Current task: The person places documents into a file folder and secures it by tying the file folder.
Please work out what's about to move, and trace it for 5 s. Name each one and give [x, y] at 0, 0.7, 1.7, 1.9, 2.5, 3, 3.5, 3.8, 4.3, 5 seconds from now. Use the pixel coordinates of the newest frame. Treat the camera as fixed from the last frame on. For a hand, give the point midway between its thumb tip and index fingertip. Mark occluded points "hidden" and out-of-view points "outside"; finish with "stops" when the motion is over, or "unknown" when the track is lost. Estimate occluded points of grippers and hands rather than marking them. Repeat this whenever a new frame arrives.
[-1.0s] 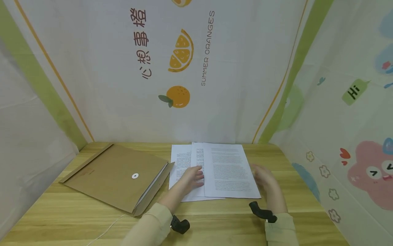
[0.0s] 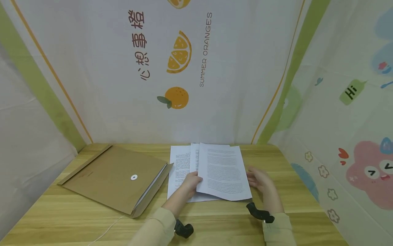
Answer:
white printed document: [222, 172] [222, 159] [212, 172] [205, 164] [197, 165] [196, 179] [194, 189] [194, 194] [193, 195] [184, 186]
left hand: [200, 177] [198, 171] [181, 161] [175, 160] [162, 164] [143, 172] [138, 190] [142, 198] [138, 197] [140, 201]
right hand: [246, 170] [242, 164] [237, 170] [236, 171] [226, 177] [225, 185] [224, 190] [225, 193] [224, 194] [216, 185]

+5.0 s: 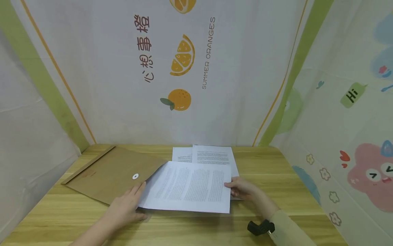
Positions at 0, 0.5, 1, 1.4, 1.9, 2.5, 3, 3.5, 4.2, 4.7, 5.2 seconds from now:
white printed document: [186, 187] [168, 191] [156, 188] [149, 188] [151, 188] [151, 188] [151, 187] [151, 187] hidden hidden hidden
left hand: [142, 201] [142, 201] [142, 201] [142, 202] [142, 203] [142, 203] [143, 203] [143, 202] [150, 203] [171, 177] [181, 171]
right hand: [218, 186] [200, 192] [187, 193] [178, 189] [169, 186] [160, 183] [154, 181] [152, 181] [163, 180] [205, 169] [234, 170]

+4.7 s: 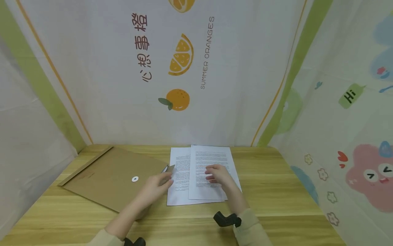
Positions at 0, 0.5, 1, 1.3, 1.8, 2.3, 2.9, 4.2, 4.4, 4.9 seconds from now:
white printed document: [213, 172] [213, 172] [213, 172] [213, 173] [210, 175] [208, 164] [201, 147] [198, 161] [198, 163] [197, 173]
left hand: [169, 178] [179, 171] [183, 169] [183, 173] [185, 179] [184, 173] [179, 165] [153, 165] [151, 166] [145, 178]
right hand: [203, 170] [232, 171] [236, 172] [238, 172] [235, 172] [235, 166] [232, 155] [231, 168] [233, 169] [231, 181]

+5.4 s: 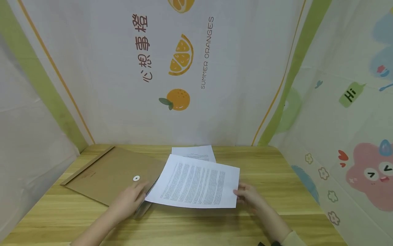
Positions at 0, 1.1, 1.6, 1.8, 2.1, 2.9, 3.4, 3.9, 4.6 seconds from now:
white printed document: [195, 183] [195, 193] [195, 195] [192, 194] [188, 188] [169, 189] [158, 189] [153, 188] [154, 188]
left hand: [144, 189] [140, 202] [138, 200] [140, 201] [145, 203] stops
right hand: [230, 189] [229, 195] [229, 195] [225, 193] [223, 188] [201, 192] [186, 195] [173, 193] [163, 188]

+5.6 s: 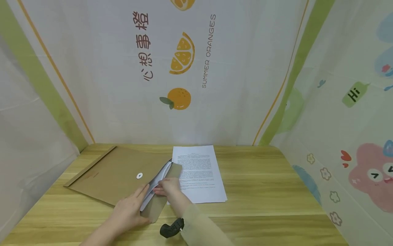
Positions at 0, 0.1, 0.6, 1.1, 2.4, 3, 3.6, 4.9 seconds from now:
white printed document stack: [196, 173] [196, 173] [196, 173] [196, 173] [196, 173] [200, 176] [206, 181] [200, 168]
left hand: [146, 203] [147, 203] [147, 205] [148, 210] [175, 192] [173, 186] [174, 189] [166, 165]
right hand: [156, 182] [156, 182] [156, 184] [166, 184] [215, 174] [220, 177] [218, 184] [228, 170]

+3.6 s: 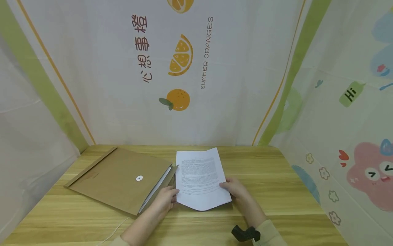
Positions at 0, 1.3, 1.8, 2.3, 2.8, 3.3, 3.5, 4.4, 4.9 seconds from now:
white printed document stack: [200, 178] [188, 161] [193, 161] [197, 180] [199, 194] [201, 195] [199, 200] [193, 188] [188, 187]
left hand: [173, 190] [165, 166] [154, 167] [144, 180] [146, 196] [142, 199] [143, 200] [147, 203] [148, 204]
right hand: [217, 184] [227, 170] [225, 174] [228, 188] [230, 198] [233, 200] [232, 201] [224, 193] [219, 190]

